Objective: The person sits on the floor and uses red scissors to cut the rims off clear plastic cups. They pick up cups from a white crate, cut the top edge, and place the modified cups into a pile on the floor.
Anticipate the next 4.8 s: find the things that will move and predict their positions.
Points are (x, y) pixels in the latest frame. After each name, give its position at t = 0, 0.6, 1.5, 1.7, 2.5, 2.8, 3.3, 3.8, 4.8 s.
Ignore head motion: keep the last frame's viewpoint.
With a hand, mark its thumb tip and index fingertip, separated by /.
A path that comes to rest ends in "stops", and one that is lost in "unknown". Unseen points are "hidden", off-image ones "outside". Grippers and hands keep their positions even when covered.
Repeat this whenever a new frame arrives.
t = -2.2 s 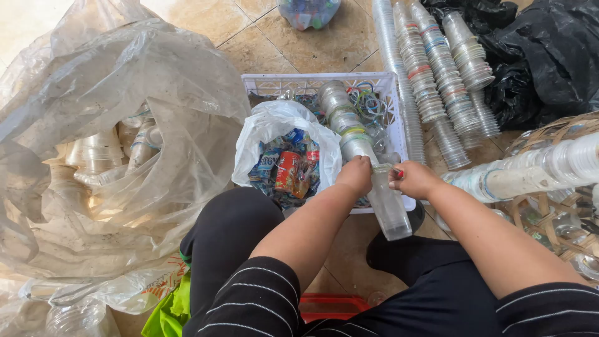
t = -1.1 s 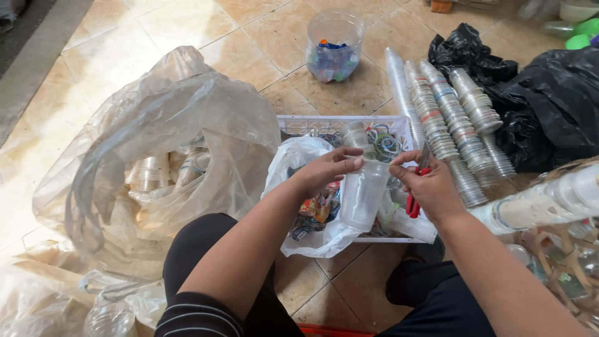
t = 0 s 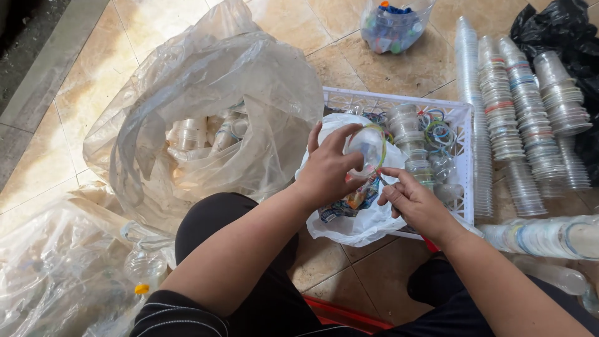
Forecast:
red-handled cutter: (410, 215) (395, 211) (385, 194) (390, 209) (387, 192) (391, 188) (401, 202) (397, 200) (389, 188)
right hand: (388, 186)/(382, 170) (375, 194)/(375, 172) (377, 185)/(376, 182) (374, 189)/(374, 189) (373, 187)/(376, 185) (375, 185)/(380, 182) (398, 172)/(386, 171) (387, 183)/(385, 167) (378, 193)/(377, 173)

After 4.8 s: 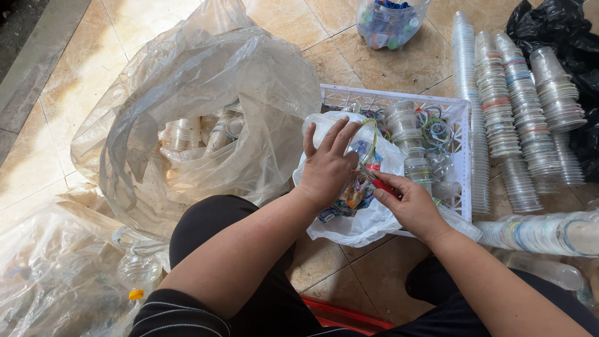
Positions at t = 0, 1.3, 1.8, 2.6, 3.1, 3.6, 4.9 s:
red-handled cutter: (385, 186) (384, 185) (388, 181) (391, 178) stops
left hand: (355, 168)/(353, 161) (360, 174)/(351, 169) (361, 184)/(351, 175) (362, 178)/(352, 171) stops
right hand: (375, 192)/(373, 172) (373, 191)/(373, 171) (376, 188)/(378, 170) (379, 182)/(380, 164) (382, 183)/(380, 158) stops

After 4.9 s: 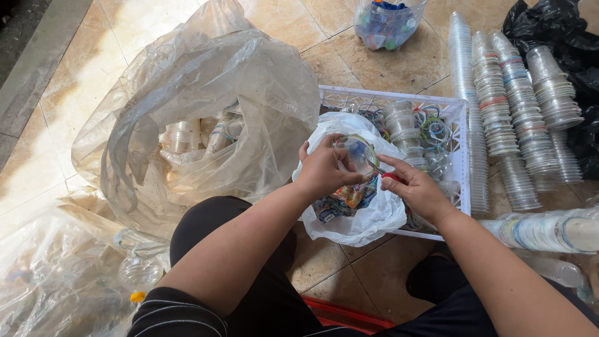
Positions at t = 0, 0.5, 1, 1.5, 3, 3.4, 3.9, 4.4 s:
clear plastic cup: (354, 159) (355, 164) (352, 167) (355, 154) (347, 154) (349, 152) (353, 151) (348, 198)
red-handled cutter: (393, 178) (396, 175) (397, 173) (389, 179) (392, 201) (396, 204) (398, 202) (381, 185)
left hand: (366, 178)/(353, 173) (367, 179)/(354, 173) (365, 177)/(351, 169) (356, 175)/(361, 167) (356, 173)/(353, 171) (357, 171)/(355, 169) (359, 167)/(355, 167) (356, 165)/(353, 167)
right hand: (382, 180)/(378, 155) (387, 178)/(382, 152) (387, 174)/(379, 157) (379, 181)/(374, 163) (377, 185)/(372, 168) (378, 182)/(374, 164) (386, 178)/(381, 156) (372, 189)/(368, 158)

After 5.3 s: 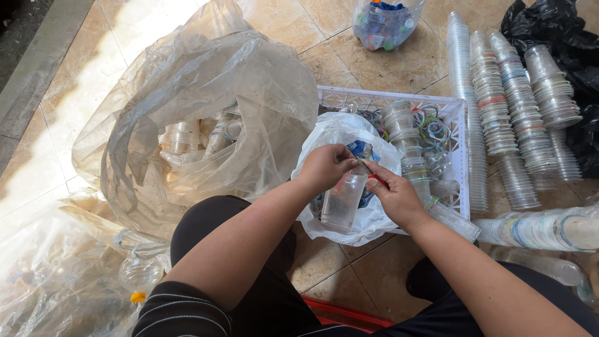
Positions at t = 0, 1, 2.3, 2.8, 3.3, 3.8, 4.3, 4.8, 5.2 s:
red-handled cutter: (377, 180) (394, 195) (408, 192) (393, 197) (383, 182) (392, 182) (395, 199) (384, 183) (402, 194)
left hand: (353, 162)/(352, 164) (344, 153)/(344, 158) (341, 147)/(342, 151) (344, 156)/(345, 160) (345, 157)/(347, 161) (353, 160)/(354, 162) (343, 156)/(347, 161) (353, 162)/(353, 163) (355, 161)/(353, 163)
right hand: (368, 178)/(364, 159) (380, 176)/(371, 155) (395, 166)/(389, 151) (378, 178)/(366, 160) (376, 180)/(366, 162) (385, 172)/(380, 156) (381, 180)/(372, 161) (379, 182)/(370, 168) (392, 172)/(386, 159)

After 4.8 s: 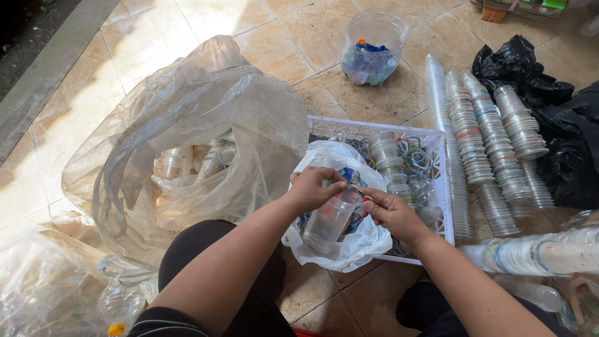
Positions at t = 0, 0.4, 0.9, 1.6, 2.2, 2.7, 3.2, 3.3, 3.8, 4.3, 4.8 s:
clear plastic cup: (331, 218) (338, 214) (339, 211) (337, 218) (342, 214) (340, 202) (345, 207) (341, 212) (340, 209) (337, 198) (340, 194)
red-handled cutter: (372, 203) (388, 214) (390, 217) (381, 205) (391, 209) (392, 209) (393, 208) (392, 210) (373, 196) (388, 213) (389, 204)
left hand: (343, 183)/(343, 184) (344, 182)/(343, 184) (338, 171)/(340, 176) (345, 181)/(346, 185) (346, 183)/(342, 184) (332, 167)/(335, 171) (337, 170)/(338, 175) (339, 173)/(341, 173) (352, 183)/(349, 185) (331, 161)/(332, 166) (330, 154)/(331, 159)
right hand: (367, 203)/(358, 189) (378, 193)/(373, 180) (378, 199)/(368, 182) (373, 202)/(362, 188) (381, 193)/(377, 179) (384, 189)/(376, 173) (383, 189)/(372, 177) (379, 194)/(368, 180) (367, 192)/(362, 178) (375, 191)/(366, 184) (386, 184)/(373, 170)

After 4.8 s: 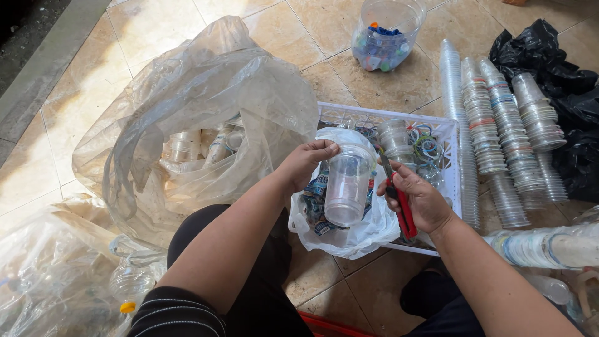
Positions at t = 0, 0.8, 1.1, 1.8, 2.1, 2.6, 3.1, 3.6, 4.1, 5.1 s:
clear plastic cup: (348, 185) (335, 204) (335, 204) (344, 198) (340, 205) (336, 208) (338, 208) (342, 210) (344, 206) (339, 206)
red-handled cutter: (399, 197) (392, 202) (388, 199) (384, 187) (381, 192) (377, 191) (376, 190) (375, 190) (392, 195) (377, 187)
left hand: (339, 144)/(339, 150) (348, 167)/(348, 171) (347, 165)/(348, 171) (340, 157)/(340, 161) (345, 163)/(346, 166) (347, 171)/(347, 172) stops
right hand: (396, 176)/(383, 161) (381, 189)/(368, 175) (378, 190)/(367, 173) (380, 185)/(374, 168) (373, 192)/(368, 165) (373, 190)/(362, 174) (372, 191)/(363, 172) (369, 189)/(363, 173) (384, 185)/(380, 172) (373, 187)/(365, 170)

